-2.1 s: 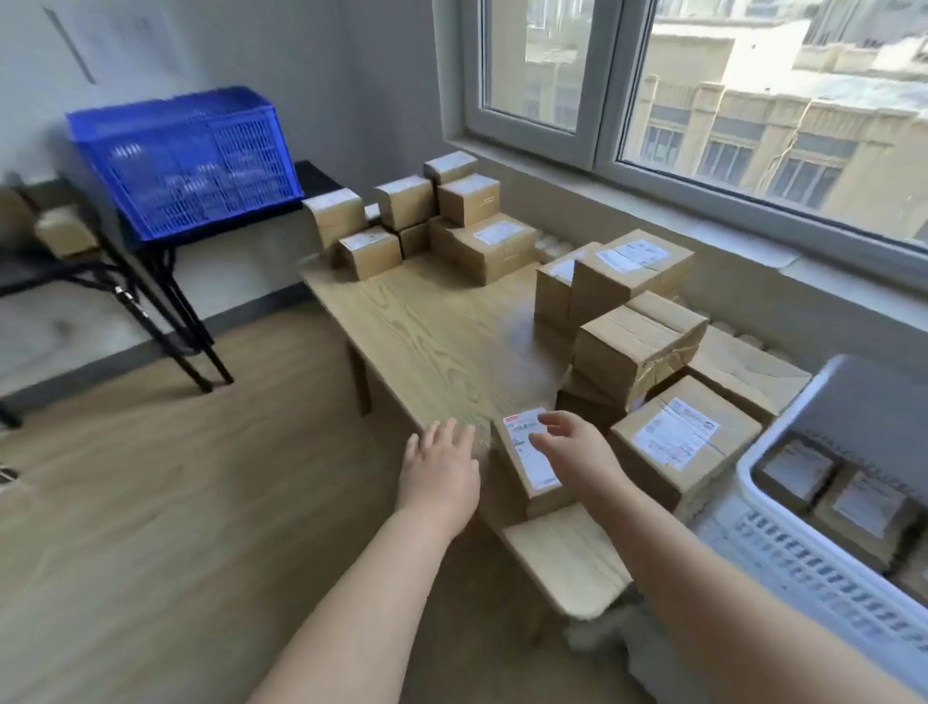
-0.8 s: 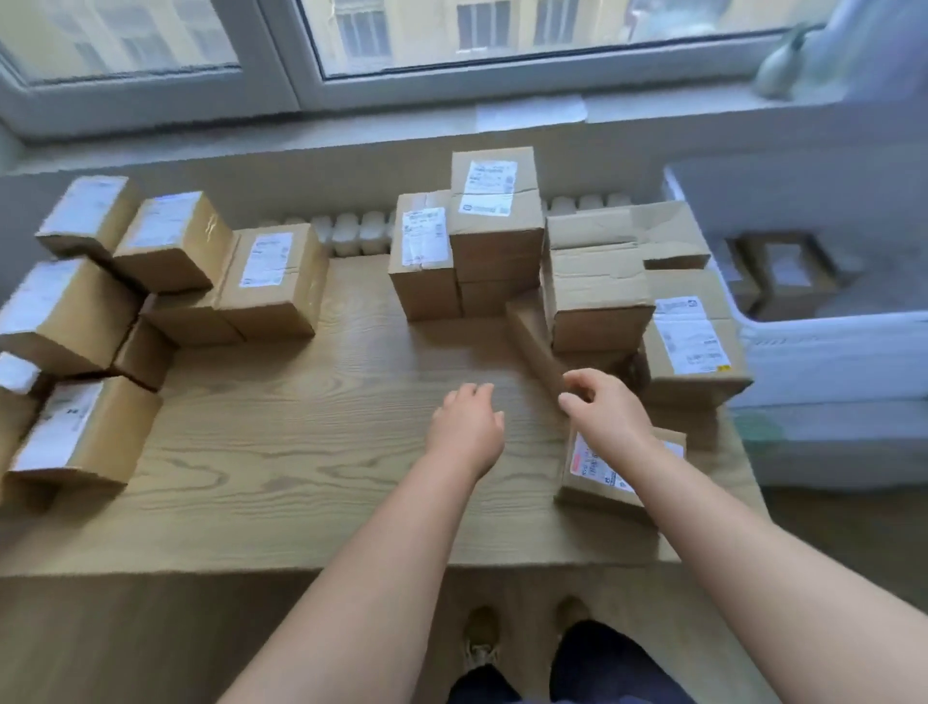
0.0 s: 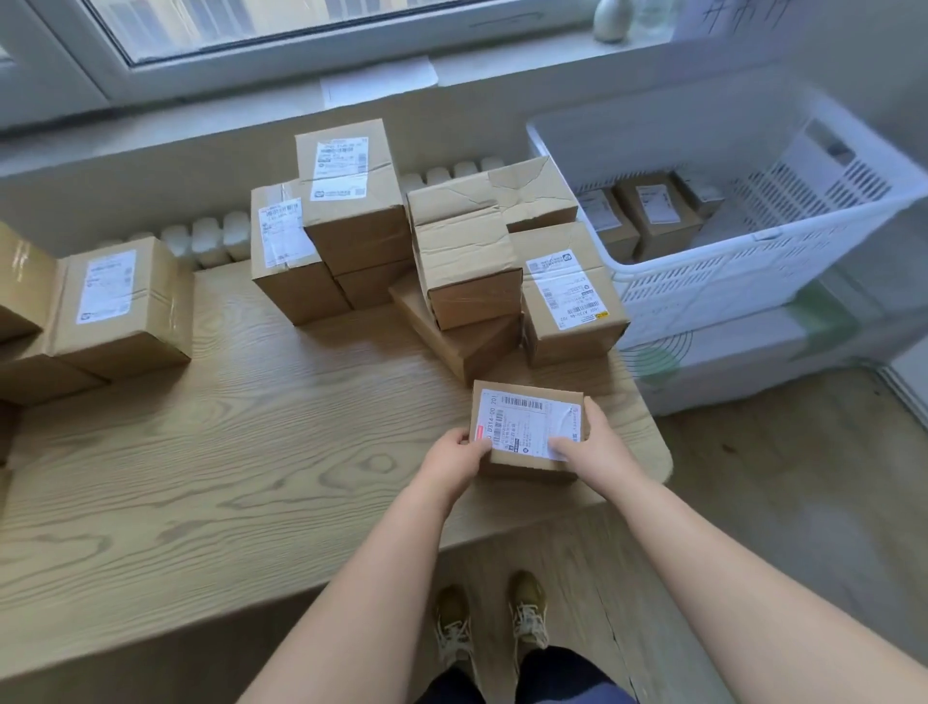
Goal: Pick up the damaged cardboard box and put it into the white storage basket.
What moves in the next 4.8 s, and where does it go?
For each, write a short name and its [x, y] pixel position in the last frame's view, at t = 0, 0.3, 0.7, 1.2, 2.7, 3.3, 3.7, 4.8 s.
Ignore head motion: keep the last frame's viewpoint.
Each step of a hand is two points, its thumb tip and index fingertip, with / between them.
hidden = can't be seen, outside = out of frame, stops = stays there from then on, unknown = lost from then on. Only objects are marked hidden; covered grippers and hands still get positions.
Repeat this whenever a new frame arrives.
small cardboard box with red-marked label: [528, 430] [517, 414] [466, 426] [432, 366] [331, 296] [355, 305] [360, 305] [348, 283]
left hand: [485, 438]/[478, 435] [492, 406]/[468, 396] [440, 418]/[424, 393] [366, 331]/[352, 305] [262, 233]/[304, 235] [298, 277]/[345, 263] [302, 276]/[350, 255] [276, 239]/[307, 221]
right hand: [553, 442]/[572, 403] [538, 416]/[565, 400] [488, 421]/[510, 405] [404, 361]/[414, 336] [330, 276]/[357, 239] [315, 304]/[342, 269] [331, 302]/[352, 264] [324, 263]/[352, 242]

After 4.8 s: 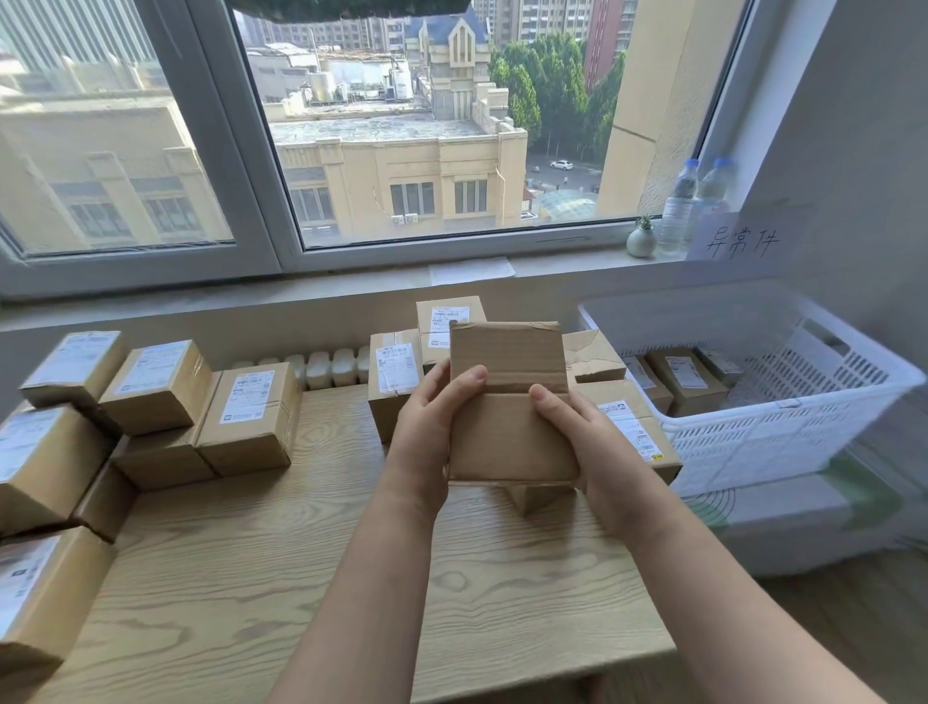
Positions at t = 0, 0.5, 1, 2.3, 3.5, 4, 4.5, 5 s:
small cardboard box with red-marked label: [509, 404] [493, 403] [504, 408] [532, 410] [519, 426] [520, 419] [530, 399] [526, 397]
left hand: [487, 372]/[488, 363] [470, 374]/[476, 370] [457, 374]/[460, 367] [507, 417]/[523, 382] [514, 396]/[500, 382] [508, 445]/[479, 356] [519, 365]/[493, 332] [514, 364]/[490, 352]
right hand: [527, 387]/[517, 378] [538, 370]/[517, 377] [535, 396]/[535, 384] [536, 404]/[531, 391] [532, 409]/[556, 364] [578, 358]/[550, 377] [550, 367]/[539, 367] [529, 381]/[527, 364]

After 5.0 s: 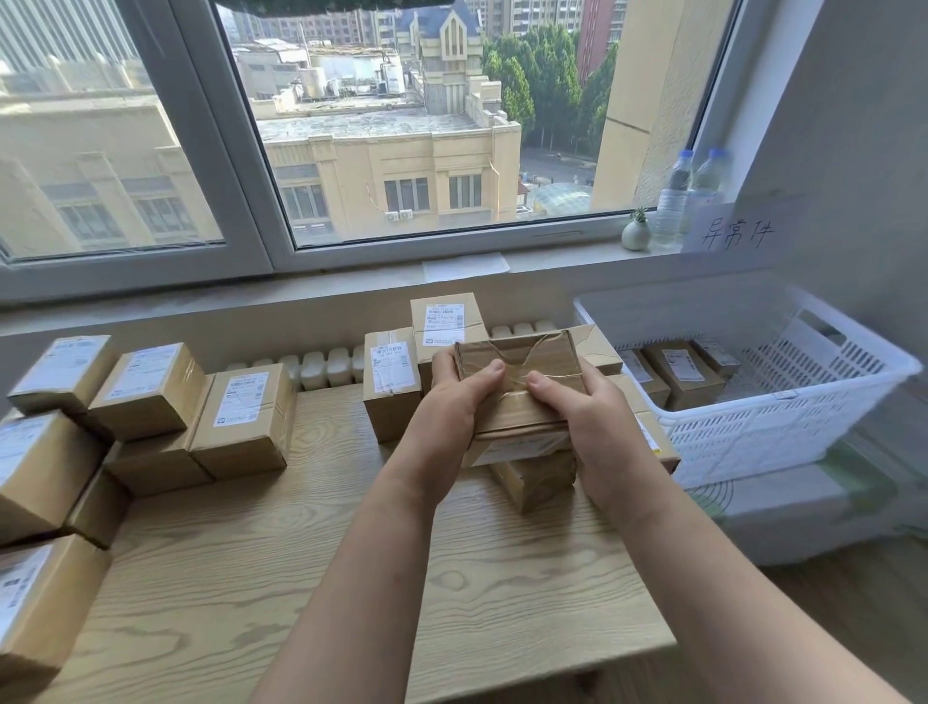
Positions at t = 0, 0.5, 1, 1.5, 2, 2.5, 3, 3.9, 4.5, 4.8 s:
small cardboard box with red-marked label: [521, 396] [510, 396] [501, 407] [532, 367] [505, 378] [520, 374] [522, 390] [631, 426] outside outside
left hand: [507, 363]/[484, 350] [485, 364]/[480, 357] [424, 324]/[475, 345] [524, 387]/[490, 331] [473, 354]/[497, 359] [514, 352]/[500, 343] [515, 359]/[505, 362] [600, 444]/[590, 407] [917, 466]/[886, 461] outside
right hand: [523, 380]/[521, 362] [512, 370]/[510, 350] [494, 420]/[527, 333] [553, 341]/[537, 347] [515, 394]/[521, 339] [528, 372]/[526, 362] [526, 391]/[528, 380] [660, 444]/[654, 422] outside outside

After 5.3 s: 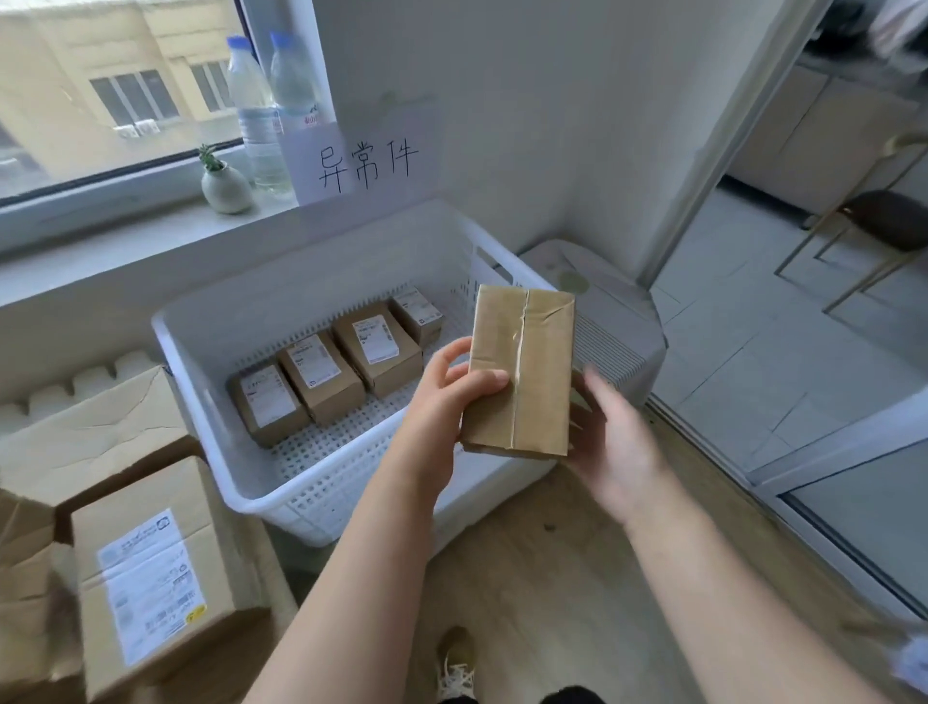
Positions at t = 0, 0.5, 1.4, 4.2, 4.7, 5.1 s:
small cardboard box with red-marked label: [521, 372] [529, 275] [336, 324] [295, 436] stops
left hand: [505, 381]/[491, 343] [529, 275]/[493, 250] [308, 332]/[302, 329] [280, 427]/[284, 406] [209, 616]/[207, 572] outside
right hand: [576, 365]/[543, 374] [542, 276]/[530, 266] [356, 302]/[372, 300] [318, 382]/[315, 383] [260, 478]/[244, 479] [75, 666]/[81, 650]

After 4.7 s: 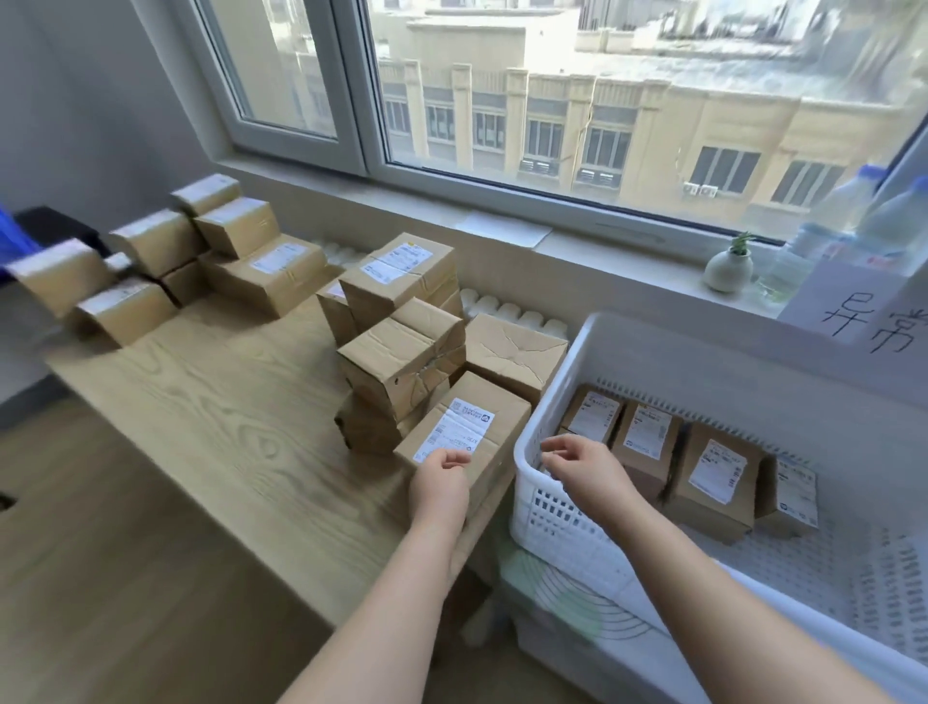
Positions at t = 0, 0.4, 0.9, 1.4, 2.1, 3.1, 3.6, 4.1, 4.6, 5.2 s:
crumpled cardboard box with yellow-marked label: [402, 357] [402, 357] [402, 357] [397, 372] [333, 459] [339, 535] [341, 540] stops
left hand: [452, 483]/[474, 463] [331, 454]/[346, 441] [334, 349]/[337, 339] [336, 361]/[340, 365] [278, 435]/[288, 441] [291, 525]/[308, 511] [282, 533]/[291, 533] [306, 508]/[323, 513] [300, 515]/[319, 512] [286, 512]/[297, 516]
right hand: [545, 454]/[538, 445] [409, 431]/[415, 427] [381, 381]/[411, 380] [392, 376]/[405, 379] [295, 490]/[311, 475] [306, 541]/[327, 541] [321, 547]/[335, 556] [314, 542]/[332, 542] [307, 543]/[331, 539] [325, 549]/[338, 560]

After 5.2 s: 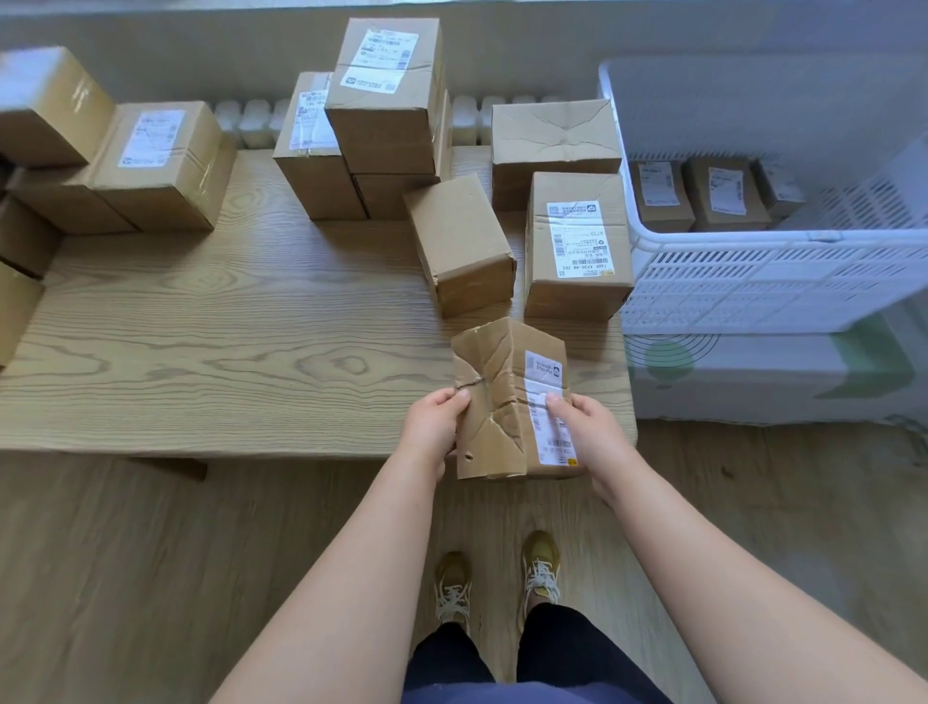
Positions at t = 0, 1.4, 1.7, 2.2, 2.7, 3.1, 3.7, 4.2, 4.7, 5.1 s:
crumpled cardboard box with yellow-marked label: [512, 399] [490, 399] [512, 379] [509, 388] [509, 389] [503, 376] [515, 359] [511, 365] [510, 367] [518, 379]
left hand: [465, 396]/[471, 396] [467, 407]/[467, 404] [472, 384]/[483, 395] [497, 386]/[493, 382] [492, 385]/[487, 379] [487, 367]/[476, 378] [462, 298]/[476, 347] [503, 347]/[494, 348] [520, 344]/[460, 325] [481, 316]/[478, 329]
right hand: [546, 396]/[548, 403] [547, 409]/[531, 426] [542, 379]/[543, 391] [525, 401]/[528, 390] [528, 402]/[523, 394] [516, 399]/[523, 391] [520, 345]/[528, 351] [525, 349]/[521, 353] [530, 346]/[520, 358] [566, 332]/[531, 371]

